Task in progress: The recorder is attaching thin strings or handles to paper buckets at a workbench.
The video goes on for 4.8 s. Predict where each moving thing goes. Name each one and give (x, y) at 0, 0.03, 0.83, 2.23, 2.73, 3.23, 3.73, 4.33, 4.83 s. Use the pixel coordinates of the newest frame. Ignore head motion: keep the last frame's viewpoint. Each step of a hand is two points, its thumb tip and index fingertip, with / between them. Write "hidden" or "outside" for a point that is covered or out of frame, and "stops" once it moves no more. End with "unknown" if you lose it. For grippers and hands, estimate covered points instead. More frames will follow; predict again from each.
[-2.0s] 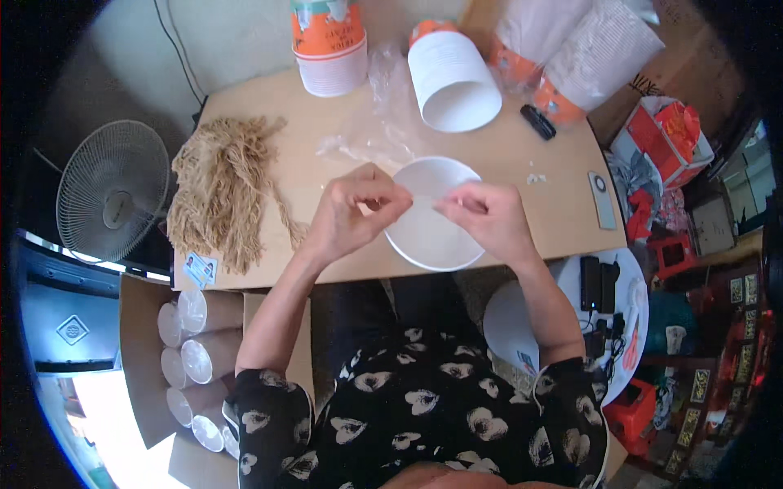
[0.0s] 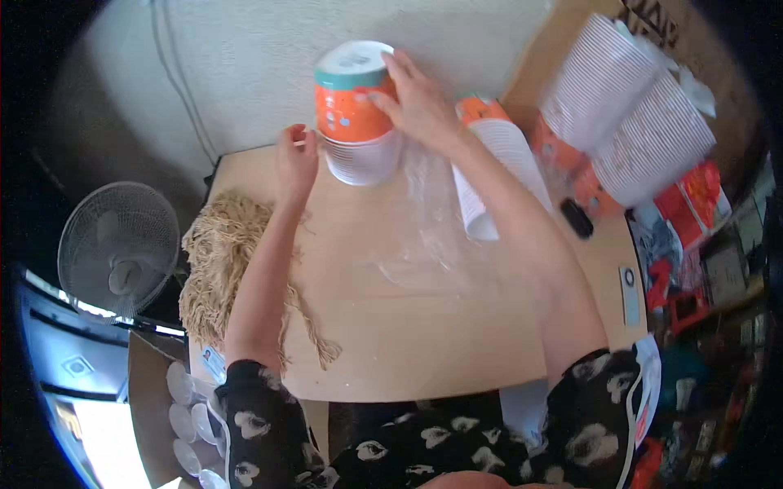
orange paper bucket with white interior: (356, 94) (363, 114) stops
orange paper bucket with white interior: (487, 226) (487, 226) (510, 215) (435, 342) (388, 391) (387, 398) (363, 407) stops
left hand: (316, 131)/(310, 128) (327, 135)/(323, 133) (478, 215)/(471, 205) (381, 339)/(381, 320) (381, 341)/(383, 332) (354, 372)/(360, 338) (350, 359)/(355, 343) (347, 356)/(351, 338) (347, 357)/(346, 351)
right hand: (390, 87)/(412, 52) (414, 86)/(431, 53) (545, 216)/(551, 222) (489, 355)/(486, 311) (441, 427)/(447, 393) (421, 440)/(433, 430) (392, 455)/(391, 451) (387, 458)/(388, 455) (392, 457)/(396, 455)

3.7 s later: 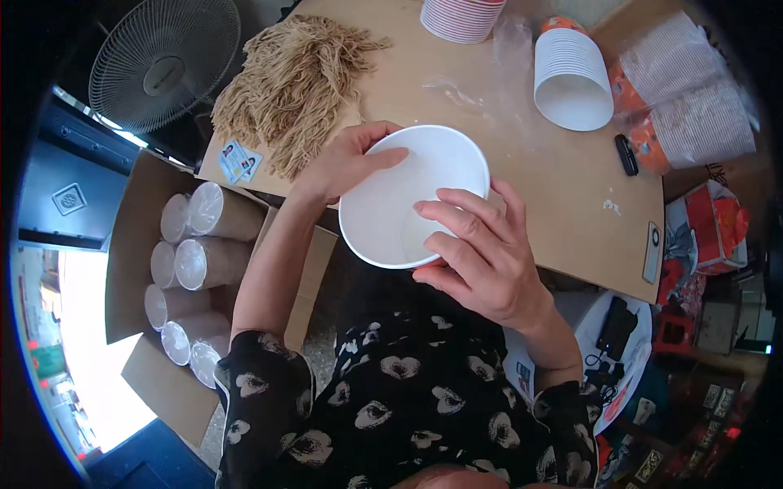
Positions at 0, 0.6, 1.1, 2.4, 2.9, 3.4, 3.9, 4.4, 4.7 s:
orange paper bucket with white interior: (414, 197) (408, 201) (414, 205) (491, 144) (491, 144) (491, 144) (491, 144) (483, 150) (483, 150)
thin tan string: hidden hidden hidden hidden (378, 50) (418, 203) (440, 226) (471, 253) (467, 251)
left hand: (407, 154)/(413, 147) (406, 148)/(412, 137) (402, 154)/(399, 154) (376, 73)/(377, 73) (390, 77)/(390, 71) (474, 297)/(472, 293) (479, 277)/(481, 246) (461, 188)/(468, 178) (469, 184)/(468, 173)
right hand: (426, 274)/(442, 248) (417, 280)/(432, 258) (424, 281)/(440, 262) (490, 234)/(494, 216) (478, 243)/(478, 233) (498, 259)/(461, 239) (486, 287)/(486, 281) (500, 246)/(502, 244) (498, 218)/(500, 216)

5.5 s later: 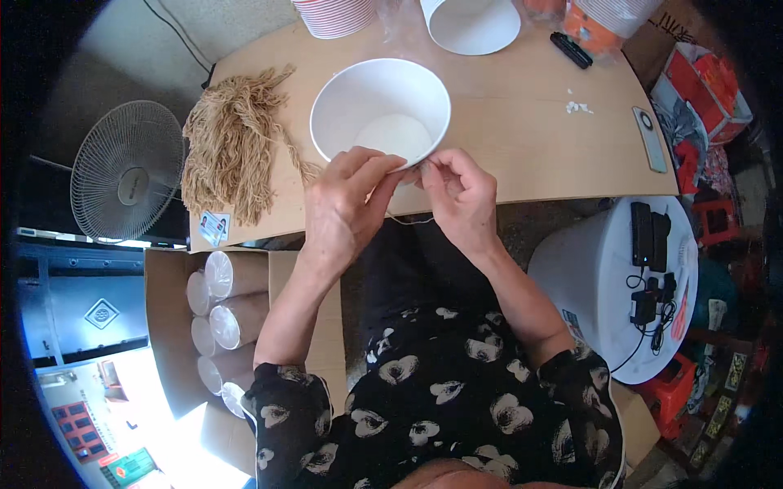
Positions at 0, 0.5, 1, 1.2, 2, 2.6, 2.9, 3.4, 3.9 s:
orange paper bucket with white interior: (380, 119) (378, 102) (362, 107) stops
thin tan string: (410, 222) (405, 220) (428, 133) (434, 122) (456, 97) (473, 103) (475, 105) (467, 111) (475, 103)
left hand: (395, 174)/(396, 161) (407, 141)/(422, 126) (421, 123)/(418, 119) (433, 129)/(442, 103) (448, 94)/(453, 95) (460, 107)/(460, 113) (462, 108)/(462, 117) (447, 94)/(463, 112) (458, 107)/(465, 116)
right hand: (424, 165)/(425, 166) (426, 163)/(424, 161) (431, 137)/(431, 125) (433, 127)/(430, 120) (464, 87)/(458, 81) (485, 99)/(469, 79) (483, 105)/(480, 108) (489, 91)/(486, 97) (498, 86)/(496, 94)

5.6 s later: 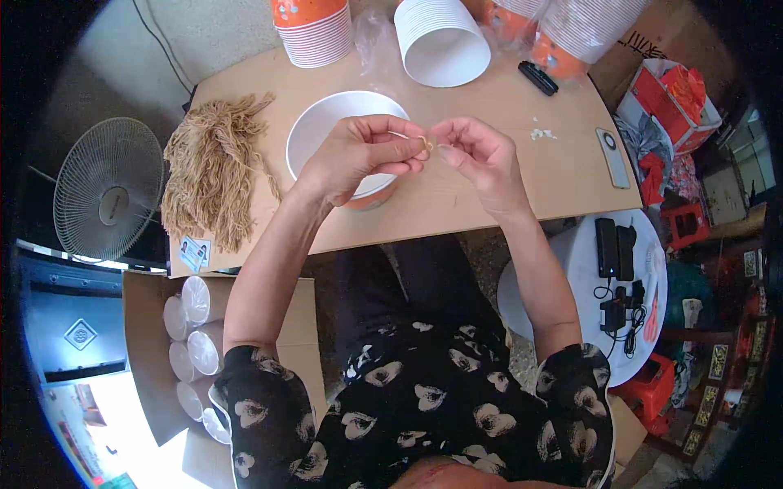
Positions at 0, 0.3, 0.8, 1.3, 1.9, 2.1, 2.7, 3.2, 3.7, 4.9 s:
thin tan string: (428, 145) (424, 147) (423, 149) (420, 149) (426, 154) (422, 159) (424, 163) (424, 168) (423, 175) (422, 166)
left hand: (414, 145)/(419, 143) (414, 145)/(416, 140) (413, 144)/(413, 141) (412, 149)/(413, 146) (414, 153)/(412, 148) (411, 159)/(411, 154) (413, 151)/(417, 152) (417, 161)/(420, 162) (419, 169)/(420, 172) (413, 154)/(412, 160)
right hand: (437, 151)/(434, 133) (429, 155)/(424, 140) (426, 152)/(423, 143) (425, 156)/(422, 148) (427, 159)/(425, 151) (426, 161)/(425, 158) (433, 158)/(435, 156) (434, 164)/(436, 161) (432, 174)/(431, 170) (438, 164)/(428, 157)

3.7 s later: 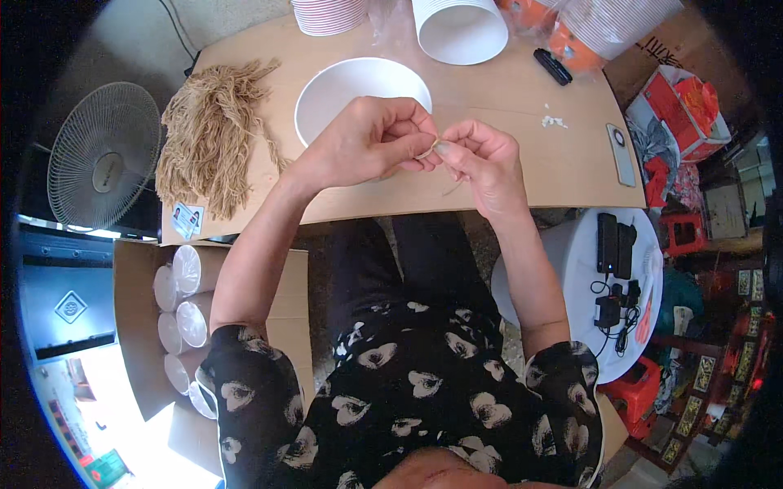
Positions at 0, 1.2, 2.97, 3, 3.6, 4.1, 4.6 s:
thin tan string: (434, 147) (432, 137) (467, 155) (467, 155) (459, 157) (459, 149) (451, 155)
left hand: (431, 139)/(431, 143) (425, 123)/(423, 130) (435, 155)/(443, 143) (436, 156)/(443, 145) (433, 126)/(432, 133) (439, 129)/(436, 136) (452, 130)/(445, 127)
right hand: (443, 146)/(442, 142) (451, 136)/(440, 129) (490, 160)/(495, 162) (489, 160)/(495, 162) (490, 173)/(496, 175) (487, 168)/(490, 165) (452, 148)/(451, 139)

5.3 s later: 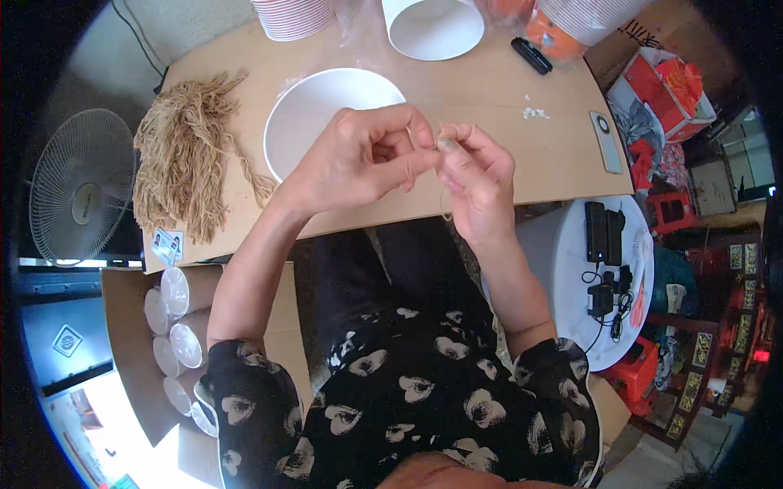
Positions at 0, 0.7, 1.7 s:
thin tan string: (439, 152) (431, 190) (253, 136)
left hand: (424, 160)/(427, 153) (286, 125)/(270, 85) (247, 85)/(247, 66)
right hand: (447, 143)/(444, 138) (488, 240)/(488, 239) (429, 191)/(421, 176)

